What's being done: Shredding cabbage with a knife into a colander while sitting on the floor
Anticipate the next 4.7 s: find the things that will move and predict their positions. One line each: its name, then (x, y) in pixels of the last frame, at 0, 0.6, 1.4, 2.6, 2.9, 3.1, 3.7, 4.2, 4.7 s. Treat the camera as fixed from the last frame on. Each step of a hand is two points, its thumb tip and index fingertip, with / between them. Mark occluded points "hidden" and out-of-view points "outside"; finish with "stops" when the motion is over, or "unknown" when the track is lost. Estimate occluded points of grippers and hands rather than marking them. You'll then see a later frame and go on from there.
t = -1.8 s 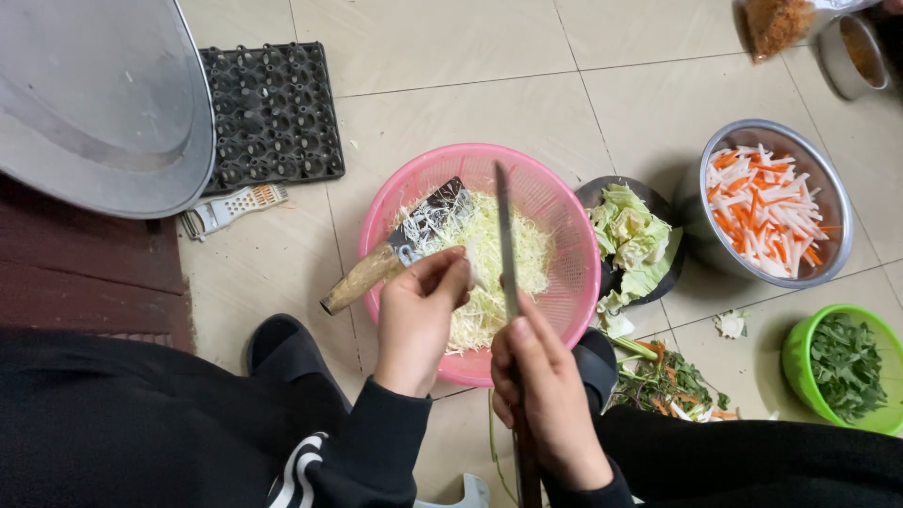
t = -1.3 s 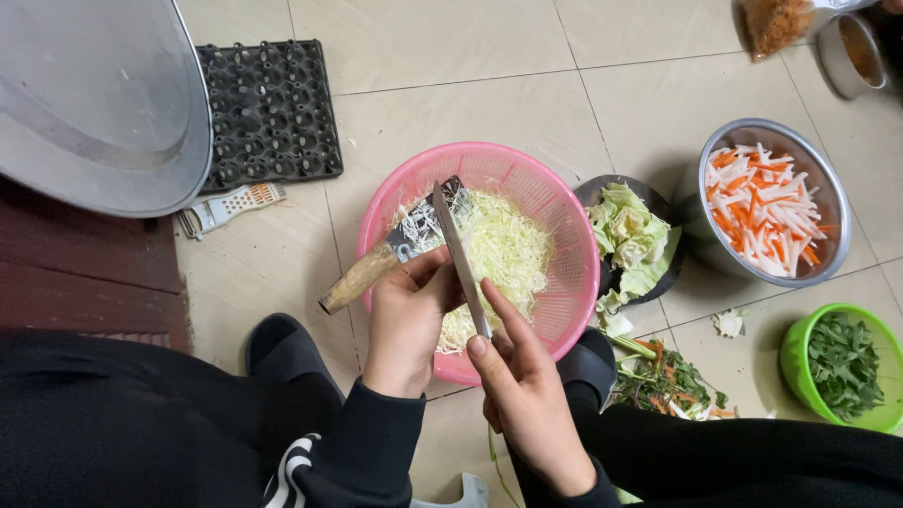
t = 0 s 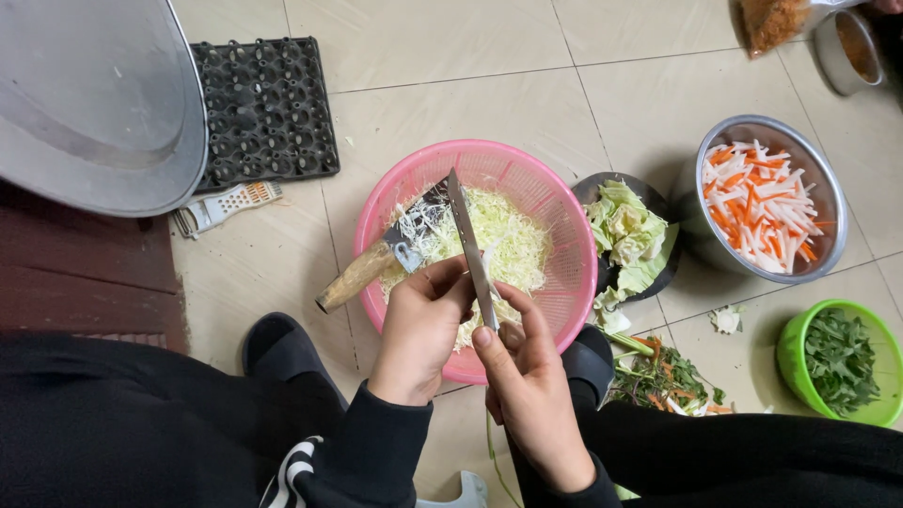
long kitchen knife: (487, 308) (496, 310) (512, 307) (521, 303) (516, 314) (504, 327) (528, 342) (617, 333) (599, 272)
shredding cleaver with wooden handle: (395, 241) (395, 241) (395, 241) (395, 241) (395, 241) (395, 241) (442, 244) (493, 228) (437, 215)
small cabbage piece: (487, 275) (494, 282) (518, 296) hidden hidden hidden hidden hidden hidden
left hand: (473, 280)/(482, 270) (484, 292)/(496, 277) (500, 313)/(514, 282) (450, 289)/(447, 256) (459, 292)/(466, 266) (457, 284)/(454, 265) (424, 280)/(410, 279) (431, 246)/(412, 251) (386, 231)/(380, 248)
right hand: (485, 337)/(494, 288) (491, 333)/(502, 285) (511, 323)/(519, 286) (516, 314)/(532, 271) (504, 320)/(540, 274) (491, 343)/(512, 290) (525, 351)/(505, 345) (664, 453)/(687, 356) (652, 329)/(642, 257)

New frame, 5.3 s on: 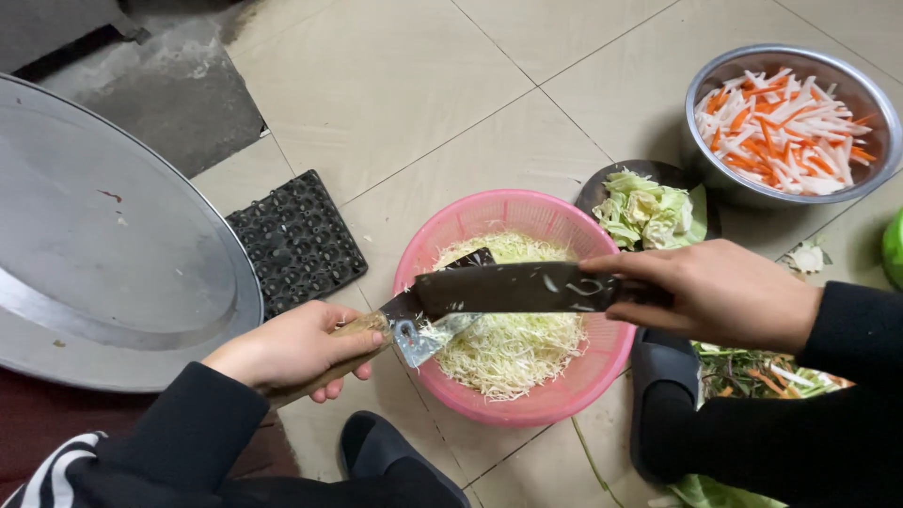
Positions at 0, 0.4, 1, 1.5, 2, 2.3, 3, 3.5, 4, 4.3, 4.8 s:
long kitchen knife: (564, 288) (606, 270) (546, 305) (570, 286) (599, 269) (581, 264) (599, 256) (604, 258) (604, 253) (622, 241) (599, 257)
shredding cleaver with wooden handle: (402, 322) (401, 316) (393, 301) (393, 304) (395, 304) (398, 311) (393, 300) (390, 301) (384, 299) stops
left hand: (374, 341)/(372, 357) (366, 339)/(365, 356) (365, 332)/(368, 347) (361, 331)/(364, 346) (355, 333)/(361, 344) (360, 341)/(368, 348) (358, 329)/(367, 337) (354, 330)/(358, 342) (347, 325)/(351, 341) (342, 329)/(346, 346) (341, 327)/(343, 346)
right hand: (625, 315)/(592, 268) (644, 297)/(613, 247) (620, 327)/(585, 278) (632, 313)/(596, 263) (654, 294)/(622, 246) (638, 295)/(606, 244) (639, 286)/(624, 244) (646, 288)/(622, 242) (653, 280)/(626, 240) (664, 270)/(638, 226) (648, 280)/(623, 231)

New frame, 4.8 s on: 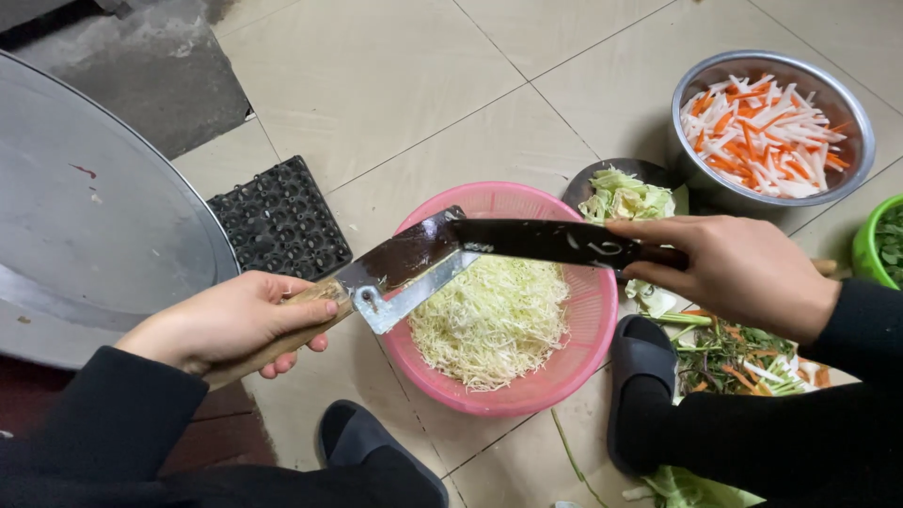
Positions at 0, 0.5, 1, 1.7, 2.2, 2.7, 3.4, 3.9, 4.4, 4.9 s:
long kitchen knife: (593, 246) (603, 232) (596, 243) (533, 279) (571, 278) (565, 287) (557, 308) (569, 317) (533, 287) (511, 293)
shredding cleaver with wooden handle: (374, 284) (376, 293) (379, 292) (384, 279) (387, 283) (393, 312) (405, 321) (419, 319) (451, 317) (629, 219)
left hand: (330, 312)/(332, 331) (333, 317)/(331, 339) (336, 319)/(336, 339) (351, 340)/(364, 286) (344, 348)/(357, 299) (339, 366)/(355, 325) (340, 373)/(365, 337) (353, 366)/(367, 328) (472, 391)/(440, 338) (430, 289)/(418, 287)
right hand: (640, 269)/(617, 221) (644, 265)/(626, 214) (644, 269)/(625, 226) (595, 343)/(559, 274) (631, 333)/(597, 270) (621, 337)/(595, 292) (623, 350)/(580, 314) (623, 348)/(596, 315) (549, 347)/(552, 335) (527, 267)/(526, 269)

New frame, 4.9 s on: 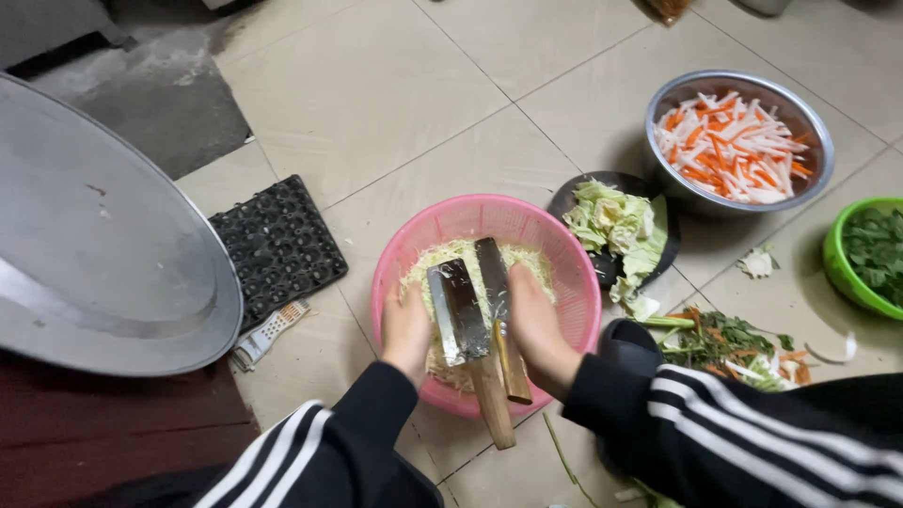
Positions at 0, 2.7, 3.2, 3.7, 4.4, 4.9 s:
pink colander of shredded cabbage: (485, 303) hidden hidden (453, 170) stops
pile of cabbage leaves: (618, 229) (618, 229) (618, 229) (618, 229) (627, 238) (634, 239)
right hand: (512, 271)/(513, 274) (693, 331)/(665, 313) (694, 428)/(726, 403) (710, 418)/(725, 396) (658, 235)/(697, 207) (638, 239)/(672, 201)

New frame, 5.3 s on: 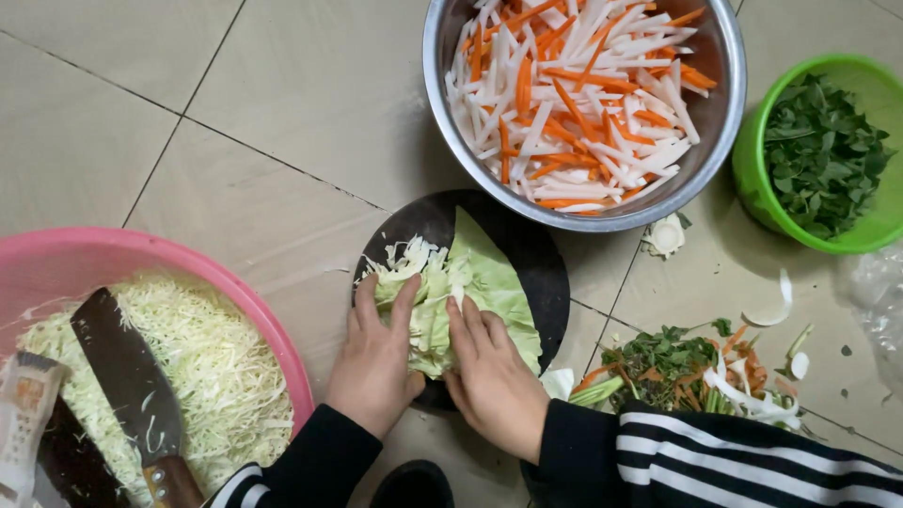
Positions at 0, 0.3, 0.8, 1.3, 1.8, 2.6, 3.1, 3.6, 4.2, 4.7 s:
long kitchen knife: (141, 402) (141, 402) (141, 402) (170, 368) (109, 453) (218, 418) (404, 419) (303, 409) (505, 439) (602, 316)
pink colander of shredded cabbage: (134, 381) (134, 381) (134, 381) (134, 381) (134, 381) (118, 415) (114, 410) (99, 433) (24, 430) outside
pile of cabbage leaves: (454, 299) (445, 314) (437, 307) stops
left hand: (407, 381)/(413, 278) (417, 395)/(396, 271) (347, 384)/(352, 362) (222, 433)/(179, 443) outside/(173, 499) outside/(226, 492) outside outside outside (388, 386)/(390, 362)
right hand: (454, 377)/(454, 304) (494, 372)/(493, 292) (513, 420)/(506, 386) outside outside (340, 496)/(305, 434) (524, 477)/(476, 438) (393, 448)/(381, 430) (607, 504)/(583, 466) (606, 404)/(617, 380)

